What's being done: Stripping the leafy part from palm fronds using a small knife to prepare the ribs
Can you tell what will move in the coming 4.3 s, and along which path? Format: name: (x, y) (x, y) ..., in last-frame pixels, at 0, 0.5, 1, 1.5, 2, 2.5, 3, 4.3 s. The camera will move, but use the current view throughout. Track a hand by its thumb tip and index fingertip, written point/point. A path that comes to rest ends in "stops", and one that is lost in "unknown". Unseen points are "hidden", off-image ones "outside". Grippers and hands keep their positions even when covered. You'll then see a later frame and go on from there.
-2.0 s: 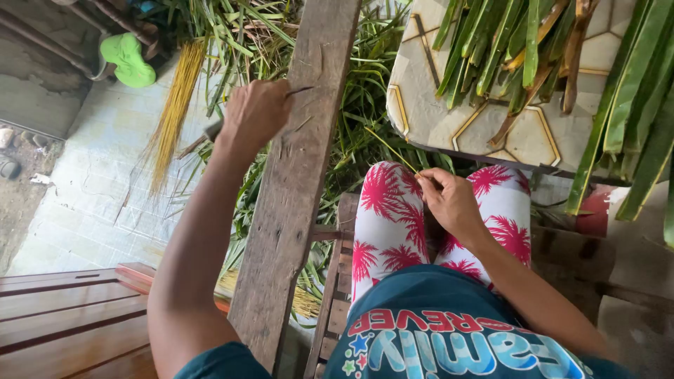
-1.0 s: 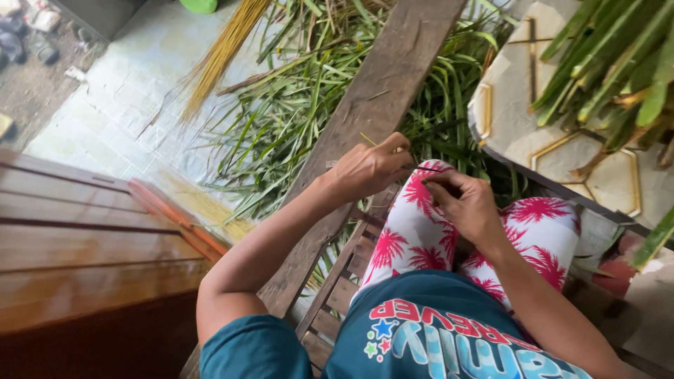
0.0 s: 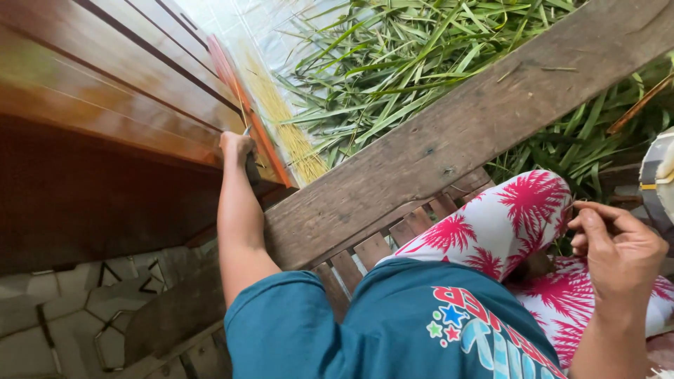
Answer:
small wooden-handled knife: (250, 156) (261, 165) (270, 166) (269, 174) (268, 151) (452, 79) (630, 215) (610, 211)
thin bare palm rib: (243, 114) (245, 118) (260, 125) hidden hidden hidden hidden hidden
left hand: (257, 152)/(247, 148) (268, 159)/(253, 158) (272, 163)/(271, 162) (288, 162)/(275, 163) (288, 139)/(283, 144) (477, 56)/(487, 54) (650, 213)/(662, 226) (641, 210)/(650, 223)
right hand: (587, 207)/(580, 202) (569, 216)/(561, 212) (558, 221)/(552, 216) (545, 227)/(539, 220) (552, 259)/(547, 251) outside outside outside

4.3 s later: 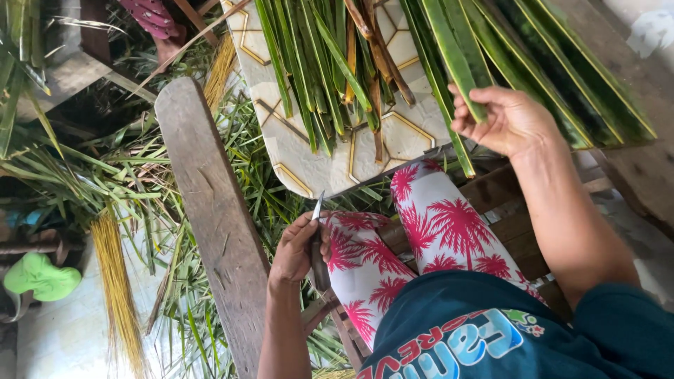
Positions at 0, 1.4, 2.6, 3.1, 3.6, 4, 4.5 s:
small wooden-handled knife: (316, 242) (293, 222) (292, 221) (297, 225) (290, 230) (274, 229) (249, 238)
long palm leaflet with its rib: (451, 47) (180, 138) (209, 142) (159, 164) (130, 192) (138, 200) (174, 217)
left hand: (317, 222)/(329, 215) (283, 205)/(282, 191) (284, 204)/(282, 188) (285, 207)/(284, 193) (281, 208)/(283, 198) (266, 209)/(266, 201) (234, 216)/(235, 208)
right hand: (469, 96)/(453, 90) (291, 180)/(296, 175) (288, 171)/(295, 166) (294, 187)/(297, 186) (302, 200)/(304, 204) (319, 210)/(320, 212) (353, 224)/(356, 224)

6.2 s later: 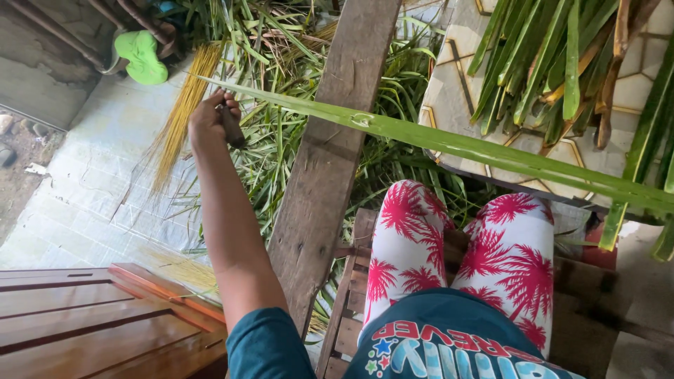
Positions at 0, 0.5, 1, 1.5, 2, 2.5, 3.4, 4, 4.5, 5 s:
small wooden-handled knife: (227, 119) (181, 139) (249, 128) (428, 114) (409, 106) (389, 110) (360, 32) (316, 103) (310, 104) (359, 126)
long palm leaflet with its rib: (453, 144) (431, 148) (536, 40) (432, 26) (426, 35) (494, 54) (656, 97) (429, 190) (440, 213) (455, 197)
limp green leaf strip: hidden hidden (443, 229) (404, 170) (391, 175) (411, 167) (429, 60) hidden hidden hidden
left hand: (222, 92)/(223, 90) (171, 117)/(172, 116) (254, 92)/(253, 101) (437, 69)/(438, 95) (431, 78)/(422, 98) (405, 84)/(400, 96) (428, 18)/(397, 25) (304, 57)/(316, 57) (317, 73)/(318, 75) (374, 95)/(371, 103)

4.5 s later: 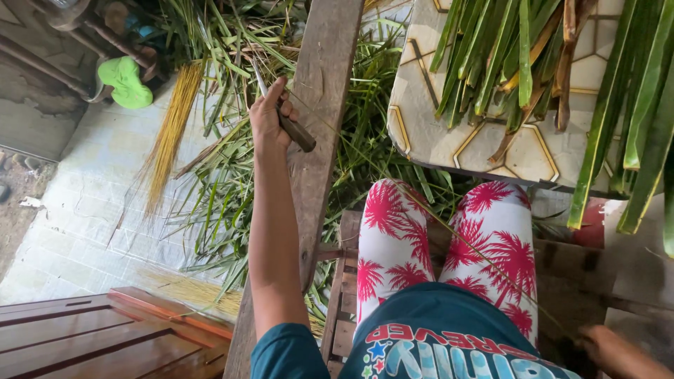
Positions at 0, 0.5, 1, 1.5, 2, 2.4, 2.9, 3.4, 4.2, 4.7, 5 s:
small wooden-handled knife: (280, 111) (328, 127) (356, 182) (348, 183) (351, 189) (360, 187) (365, 190) (356, 185) (312, 167) (340, 177) (377, 193)
long palm leaflet with its rib: (421, 205) (429, 187) (350, 126) (329, 116) (375, 164) (382, 150) (380, 153) (374, 153) (365, 158) (380, 132) (371, 134)
left hand: (282, 80)/(284, 82) (337, 96)/(337, 104) (372, 154)/(373, 156) (365, 155)/(364, 157) (353, 149)/(369, 150) (365, 159)/(369, 150) (372, 162)/(376, 147) (362, 156)/(365, 146) (308, 142)/(309, 133) (336, 144)/(338, 130) (382, 160)/(385, 146)
right hand: (576, 342)/(573, 343) (549, 287)/(546, 279) (389, 173)/(384, 177) (382, 176)/(381, 178) (387, 163)/(388, 162) (384, 154)/(386, 149) (383, 156)/(383, 151) (381, 159)/(379, 156) (417, 189)/(419, 186) (409, 158)/(412, 156) (394, 146)/(399, 152)

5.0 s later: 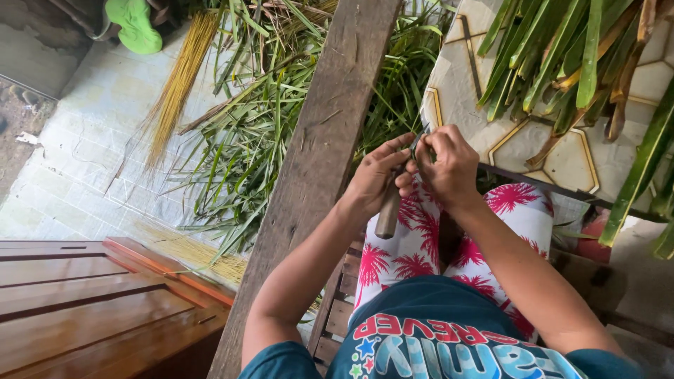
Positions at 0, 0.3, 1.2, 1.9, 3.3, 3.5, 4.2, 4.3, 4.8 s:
small wooden-handled knife: (397, 184) (396, 183) (366, 161) (367, 168) (368, 164) (348, 157) (381, 183) (370, 171) (395, 193)
long palm leaflet with its rib: (400, 121) (401, 129) (388, 138) (396, 123) (394, 136) (391, 139) (408, 135) (401, 139) (398, 90)
left hand: (408, 151)/(412, 136) (406, 152)/(410, 139) (368, 132)/(369, 120) (379, 137)/(383, 130) (374, 136)/(377, 126) (351, 125)/(353, 115) (397, 152)/(405, 137) (379, 141)/(387, 124) (411, 161)/(419, 141)
right hand: (423, 137)/(427, 144) (419, 139)/(421, 145) (414, 154)/(415, 159) (433, 148)/(436, 153) (430, 168)/(431, 172) (436, 177)/(438, 182) (427, 170)/(427, 165) (428, 177)/(425, 175) (442, 164)/(443, 159)

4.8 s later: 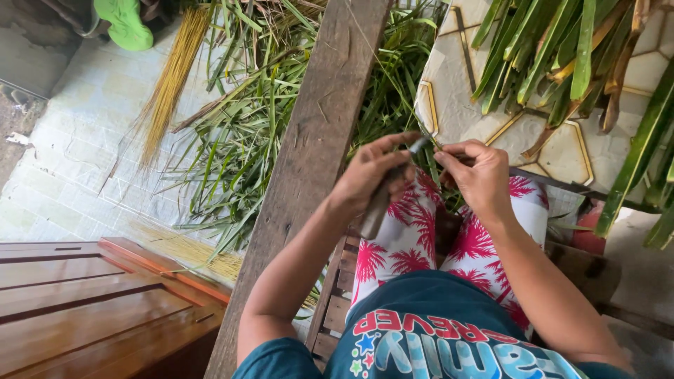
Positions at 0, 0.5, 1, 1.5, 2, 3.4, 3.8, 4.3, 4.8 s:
small wooden-handled knife: (390, 186) (398, 187) (380, 174) (351, 156) (330, 146) (363, 158) (316, 137) (391, 177) (358, 153)
long palm leaflet with its rib: (392, 82) (387, 91) (392, 110) (376, 118) (398, 108) (389, 125) (384, 134) (380, 105) (392, 125)
left hand: (405, 153)/(413, 133) (415, 157)/(423, 142) (397, 144)/(403, 133) (361, 124)/(366, 112) (330, 110)/(332, 94) (366, 127)/(369, 117) (314, 106)/(314, 95) (407, 148)/(413, 136) (370, 125)/(375, 111)
right hand: (436, 157)/(438, 151) (433, 151)/(432, 145) (423, 161)/(424, 155) (429, 177)/(432, 174) (438, 159)/(441, 152) (422, 151)/(422, 153) (442, 163)/(444, 161) (427, 144)/(427, 141) (429, 158)/(430, 155)

